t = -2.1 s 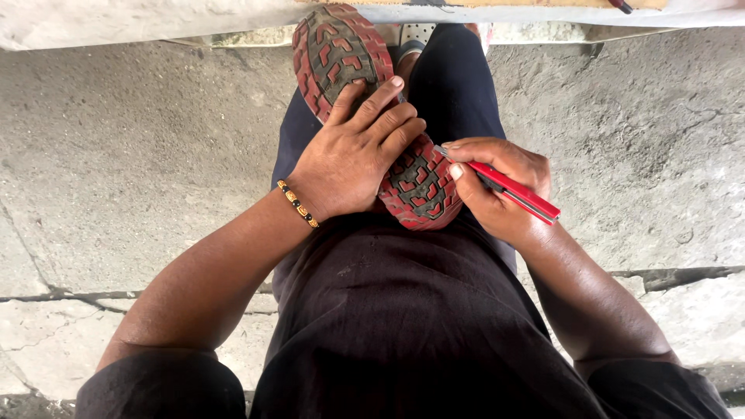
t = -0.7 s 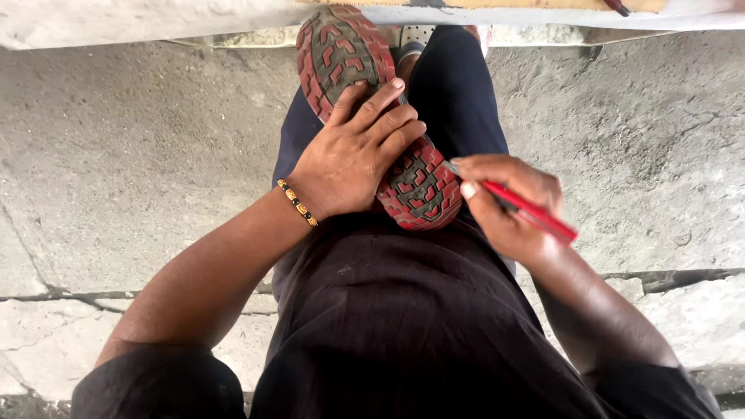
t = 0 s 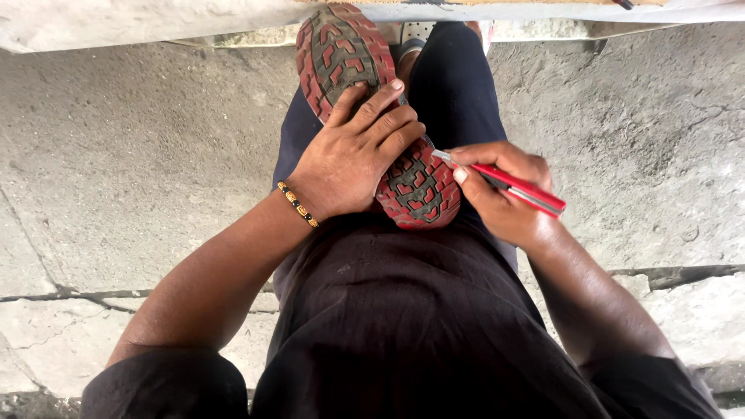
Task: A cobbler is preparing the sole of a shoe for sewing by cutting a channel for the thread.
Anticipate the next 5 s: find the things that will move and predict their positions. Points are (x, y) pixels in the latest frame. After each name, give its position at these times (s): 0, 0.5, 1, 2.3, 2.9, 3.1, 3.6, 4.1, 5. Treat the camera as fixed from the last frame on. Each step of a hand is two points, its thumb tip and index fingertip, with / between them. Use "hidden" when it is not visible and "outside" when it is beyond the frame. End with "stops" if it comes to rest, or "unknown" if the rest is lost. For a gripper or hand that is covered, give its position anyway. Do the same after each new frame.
red utility knife: (501, 183) (515, 194) (493, 190) (505, 169) (510, 194) (531, 195) (519, 196) (513, 219) (509, 206)
left hand: (401, 158)/(422, 126) (401, 157)/(422, 123) (406, 166)/(422, 123) (401, 157)/(420, 122) (403, 158)/(423, 121) (402, 174)/(421, 118) (404, 180)/(422, 118) (402, 174)/(420, 127) (404, 173)/(422, 119)
right hand: (457, 167)/(460, 158) (469, 171)/(469, 168) (451, 165)/(450, 161) (452, 154)/(455, 148) (464, 173)/(463, 172) (480, 173)/(483, 167) (471, 171)/(472, 166) (476, 192)/(476, 191) (471, 175)/(471, 173)

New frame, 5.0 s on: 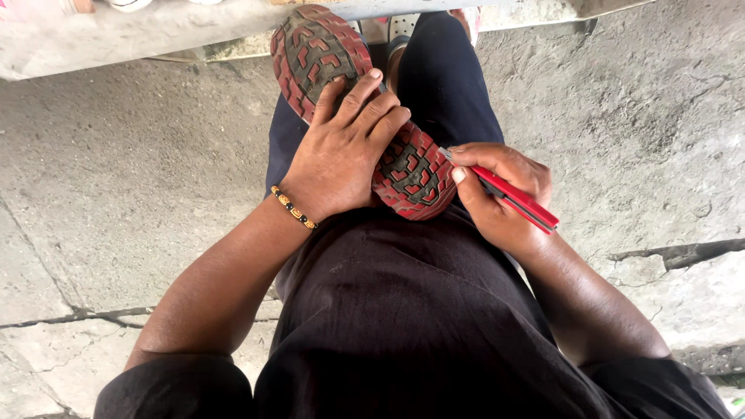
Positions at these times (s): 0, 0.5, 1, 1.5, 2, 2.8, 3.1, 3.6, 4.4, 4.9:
red utility knife: (498, 190) (491, 223) (510, 167) (505, 180) (512, 195) (490, 195) (477, 226) (515, 172) (511, 189) (519, 178)
left hand: (393, 167)/(405, 111) (396, 166)/(406, 117) (394, 170)/(402, 114) (390, 156)/(402, 118) (389, 158)/(404, 117) (389, 162)/(405, 111) (394, 167)/(407, 116) (397, 175)/(403, 112) (386, 152)/(403, 116) (395, 177)/(406, 107)
right hand: (457, 163)/(457, 160) (461, 193)/(457, 188) (460, 155)/(462, 149) (458, 166)/(459, 159) (467, 180)/(469, 175) (452, 168)/(452, 165) (451, 190)/(446, 183) (465, 157)/(465, 151) (466, 174)/(469, 167) (471, 165)/(468, 151)

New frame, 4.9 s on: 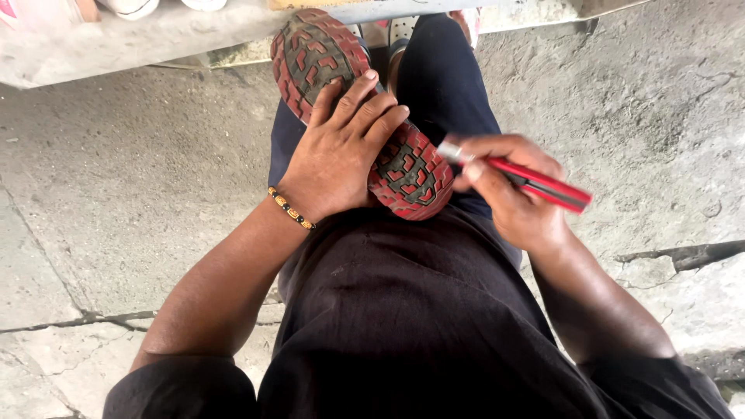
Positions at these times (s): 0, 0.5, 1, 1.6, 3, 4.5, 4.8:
red and black soled shoe: (362, 114) (361, 124) (361, 119) (352, 65) (346, 68) (349, 84) (347, 80)
red utility knife: (516, 177) (555, 138) (553, 125) (557, 71) (529, 19) (559, 65) (533, 75)
left hand: (395, 178)/(404, 109) (426, 185)/(397, 78) (425, 179)/(398, 75) (399, 122)/(383, 23) (406, 132)/(383, 28) (394, 146)/(390, 49) (395, 140)/(391, 45)
right hand: (469, 165)/(465, 152) (508, 124)/(498, 111) (525, 115)/(500, 104) (489, 69)/(489, 52) (458, 28)/(455, 13) (489, 64)/(483, 52) (477, 62)/(477, 40)

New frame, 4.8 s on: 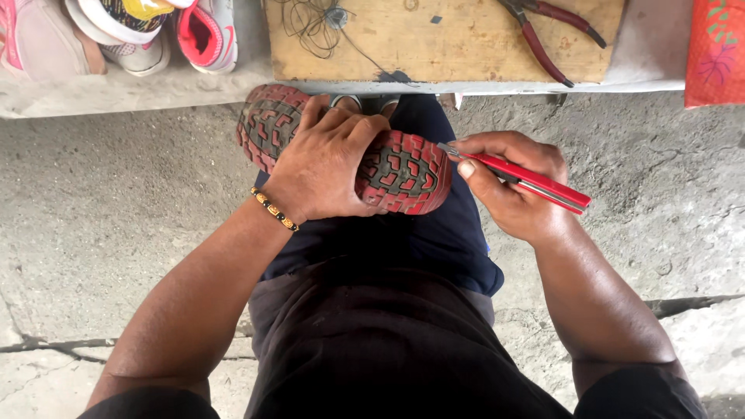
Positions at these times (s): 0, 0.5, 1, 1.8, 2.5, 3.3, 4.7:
red utility knife: (513, 176) (507, 178) (500, 201) (524, 167) (516, 175) (530, 178) (522, 186)
right hand: (464, 157)/(465, 139) (457, 157)/(455, 145) (459, 171)/(451, 170) (465, 156)/(462, 145) (464, 164)/(462, 150) (470, 166)/(469, 156) (467, 176)/(467, 164)

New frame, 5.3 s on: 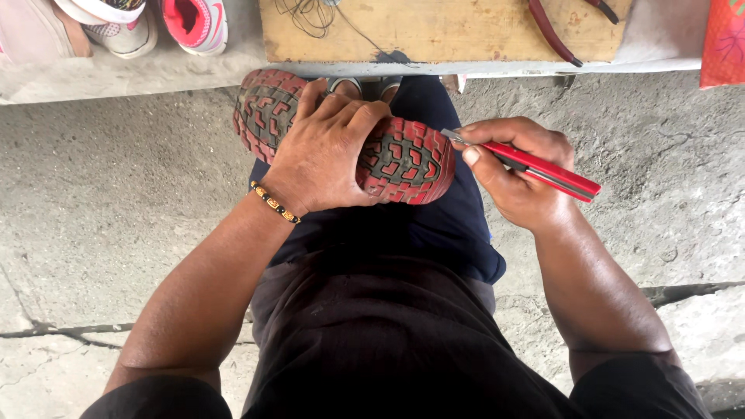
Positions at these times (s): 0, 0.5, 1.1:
red utility knife: (521, 163) (511, 169) (547, 175)
right hand: (468, 144)/(472, 132) (458, 143)/(456, 141) (493, 150)/(487, 135)

